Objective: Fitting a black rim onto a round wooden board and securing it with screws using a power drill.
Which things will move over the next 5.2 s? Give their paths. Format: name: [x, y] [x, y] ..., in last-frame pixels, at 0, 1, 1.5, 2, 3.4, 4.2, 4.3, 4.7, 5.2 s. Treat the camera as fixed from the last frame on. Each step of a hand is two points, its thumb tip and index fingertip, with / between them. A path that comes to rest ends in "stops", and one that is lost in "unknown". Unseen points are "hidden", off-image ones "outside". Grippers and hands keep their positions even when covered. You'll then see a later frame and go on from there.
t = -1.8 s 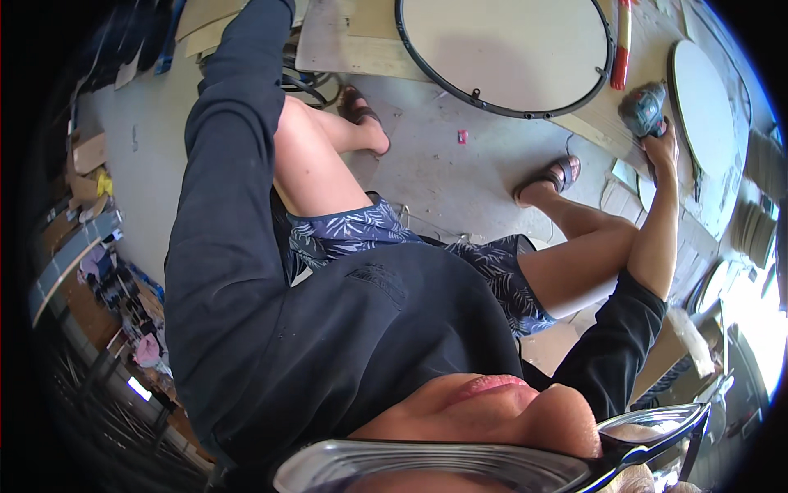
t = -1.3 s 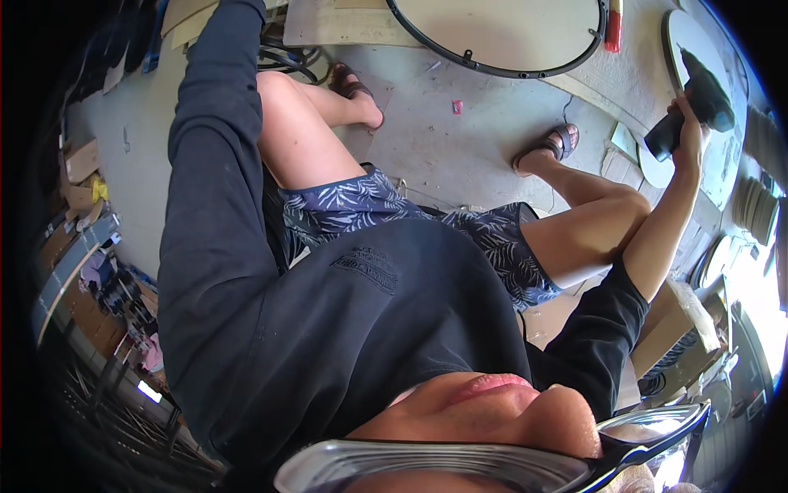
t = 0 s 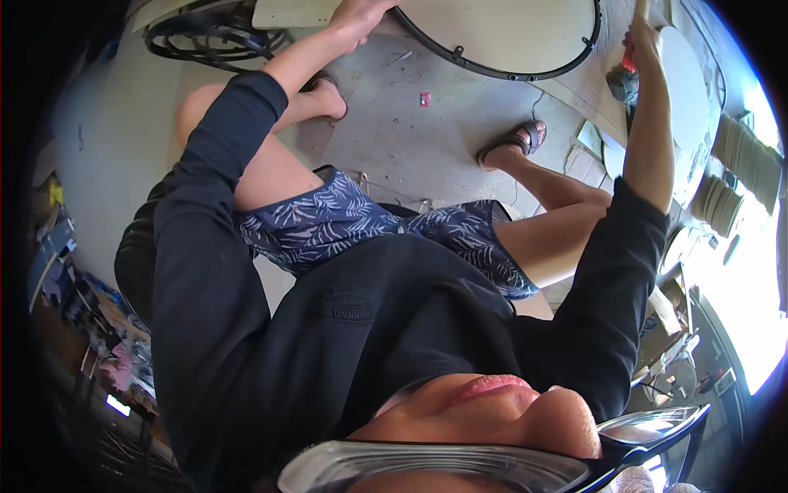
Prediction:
teal cordless drill: [622, 84] [622, 84] [622, 84] [622, 84] [622, 84] [677, 111] [712, 142] [646, 103] [624, 70]
orange mallet with wooden handle: [640, 15] [498, 102] [489, 82] outside [613, 33] stops
round wooden board with black rim: [495, 20] [494, 3] outside outside [481, 7] [500, 7] stops
left hand: outside/[396, 9] outside/[395, 5] outside outside/[388, 0] outside outside outside outside outside
right hand: [632, 15]/[627, 23] [501, 133]/[500, 126] [500, 128]/[507, 112] outside [623, 38]/[639, 32] [652, 119]/[667, 109] [664, 119]/[677, 115] [588, 86]/[584, 57] [564, 71]/[558, 46]

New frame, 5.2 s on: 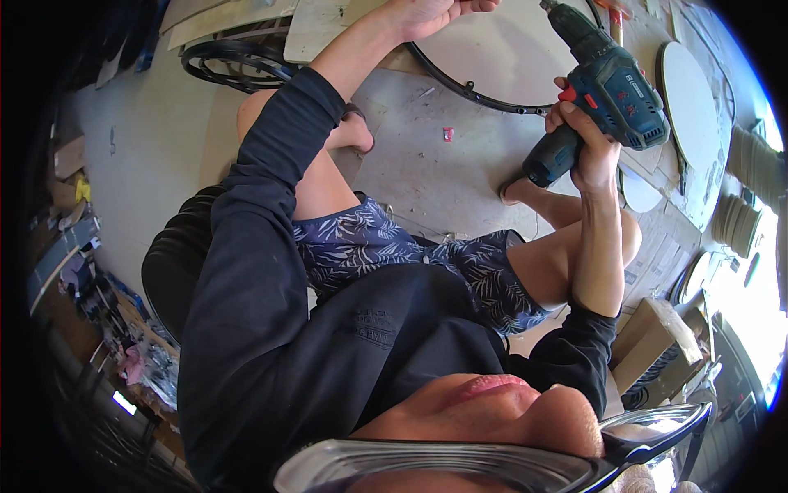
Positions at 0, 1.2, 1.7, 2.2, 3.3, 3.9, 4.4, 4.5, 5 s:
teal cordless drill: [606, 94] [591, 96] [590, 98] [592, 106] [630, 137] [628, 129] [643, 103] [645, 101] [644, 93]
round wooden board with black rim: [507, 42] [507, 42] [507, 42] [507, 42] [496, 56] stops
left hand: outside outside [493, 1]/[499, 3] [500, 3]/[504, 7] outside stops
right hand: [566, 103]/[561, 80] [553, 110]/[552, 90] [558, 118]/[557, 95] [554, 119]/[543, 96] [621, 137]/[621, 125] [621, 133]/[621, 124] [641, 115]/[642, 108] stops

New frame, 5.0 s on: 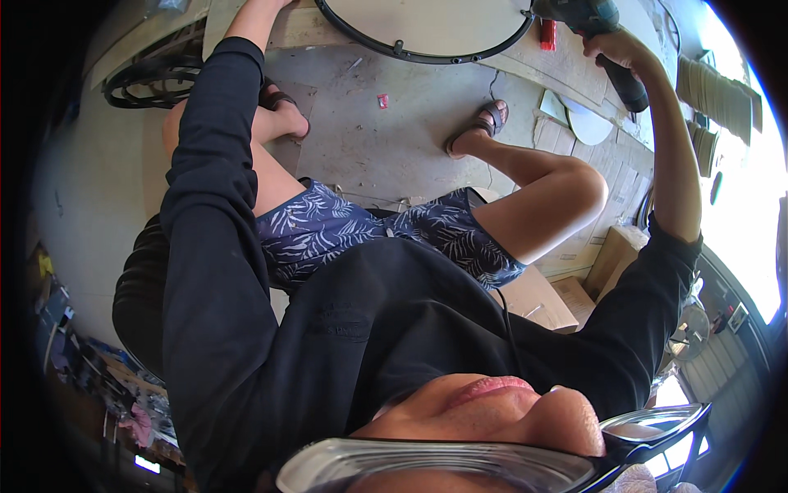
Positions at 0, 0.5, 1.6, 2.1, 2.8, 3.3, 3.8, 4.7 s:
teal cordless drill: [593, 22] [598, 28] [610, 35] [618, 37] [609, 51] [600, 44] [542, 39] [532, 33]
round wooden board with black rim: [426, 15] [425, 7] outside stops
left hand: outside outside [333, 15]/[329, 41] unknown
right hand: [586, 53]/[583, 44] [584, 54]/[582, 44] [581, 37]/[577, 20] [581, 30]/[576, 13] [580, 34]/[575, 19] [563, 35]/[557, 19] [496, 60]/[495, 34] [489, 54]/[486, 30]

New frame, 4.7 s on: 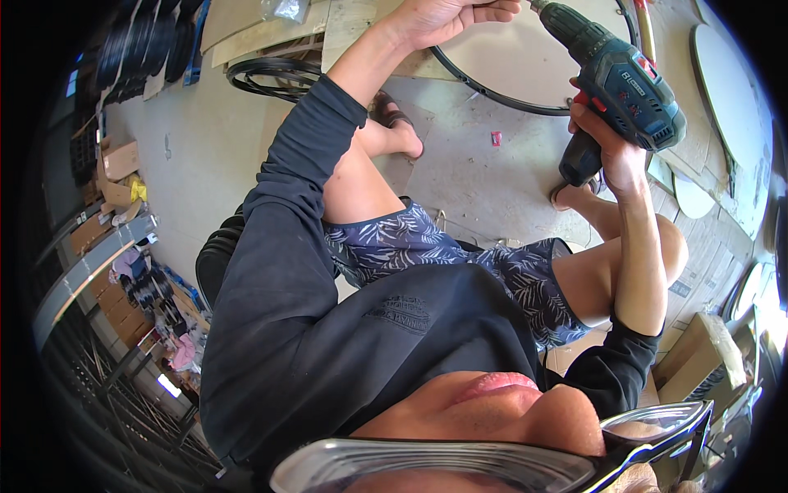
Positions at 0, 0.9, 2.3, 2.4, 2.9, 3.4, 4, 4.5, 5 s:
teal cordless drill: [618, 89] [650, 151] [636, 131] [629, 120] [641, 120] [643, 123] [712, 156] stops
round wooden board with black rim: [532, 43] [539, 81] [538, 89] [534, 90] [543, 93] [540, 85] [533, 45] [545, 48] [538, 51]
left hand: outside outside outside outside outside outside [433, 25]/[439, 33] [472, 65]/[472, 72] [456, 56]/[454, 54]
right hand: [576, 110]/[575, 84] [626, 173]/[628, 161] [620, 163]/[627, 148] [622, 156]/[628, 140] [636, 157]/[636, 142] [637, 159]/[641, 144] [683, 155]/[683, 130] [686, 151]/[683, 123] [682, 144]/[680, 118]

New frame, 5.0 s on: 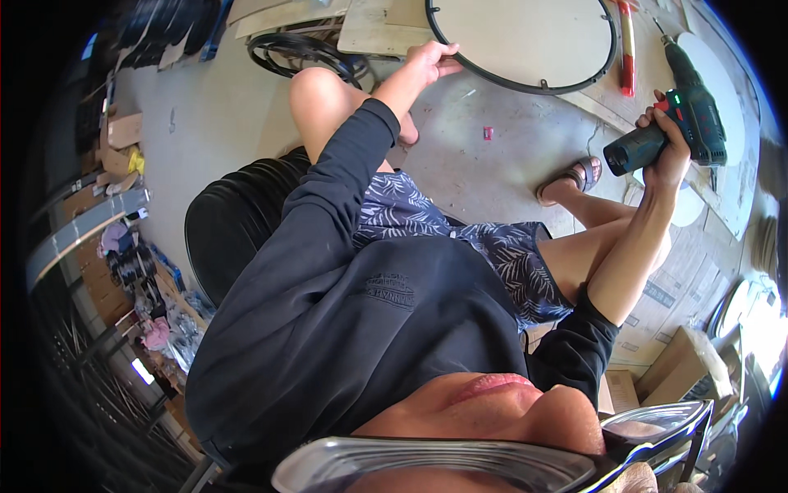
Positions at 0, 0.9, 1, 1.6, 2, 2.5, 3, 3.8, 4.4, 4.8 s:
teal cordless drill: [687, 116] [686, 115] [681, 110] [624, 90] [603, 92] [600, 89] [600, 93] [602, 134] [605, 130] [596, 91]
round wooden board with black rim: [522, 30] [523, 35] [523, 35] [523, 35] [523, 35] [523, 35] [523, 35] [527, 78] [535, 78] [528, 74]
left hand: [455, 45]/[453, 44] outside outside outside [502, 5]/[511, 2] [505, 14]/[509, 10] [513, 18]/[522, 7] [443, 36]/[447, 29] [447, 39]/[451, 28] [451, 38]/[453, 27]
right hand: [656, 110]/[653, 91] [651, 108]/[651, 91] [648, 105]/[647, 89] [591, 108]/[589, 83] [566, 116]/[566, 89] [562, 113]/[563, 87] [574, 120]/[558, 96] [581, 156]/[582, 150] [583, 149]/[585, 145] [585, 119]/[594, 114]

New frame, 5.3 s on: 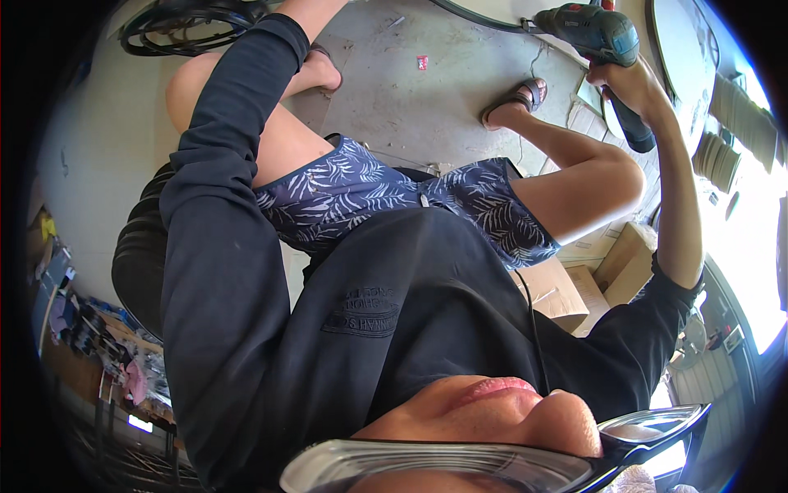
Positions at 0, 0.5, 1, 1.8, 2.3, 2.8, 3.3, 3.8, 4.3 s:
teal cordless drill: [598, 39] [601, 43] [659, 76] [652, 70] [652, 66] [643, 64] [656, 61] stops
round wooden board with black rim: [505, 6] [507, 6] outside outside outside outside outside stops
left hand: outside outside outside outside/[453, 12] [467, 6]/[459, 9] [468, 4]/[457, 9] outside unknown
right hand: [592, 75]/[587, 61] [594, 77]/[593, 65] [630, 70]/[624, 50] [625, 69]/[622, 48] [624, 61]/[618, 39] [617, 56]/[610, 33] [631, 52]/[621, 33] unknown

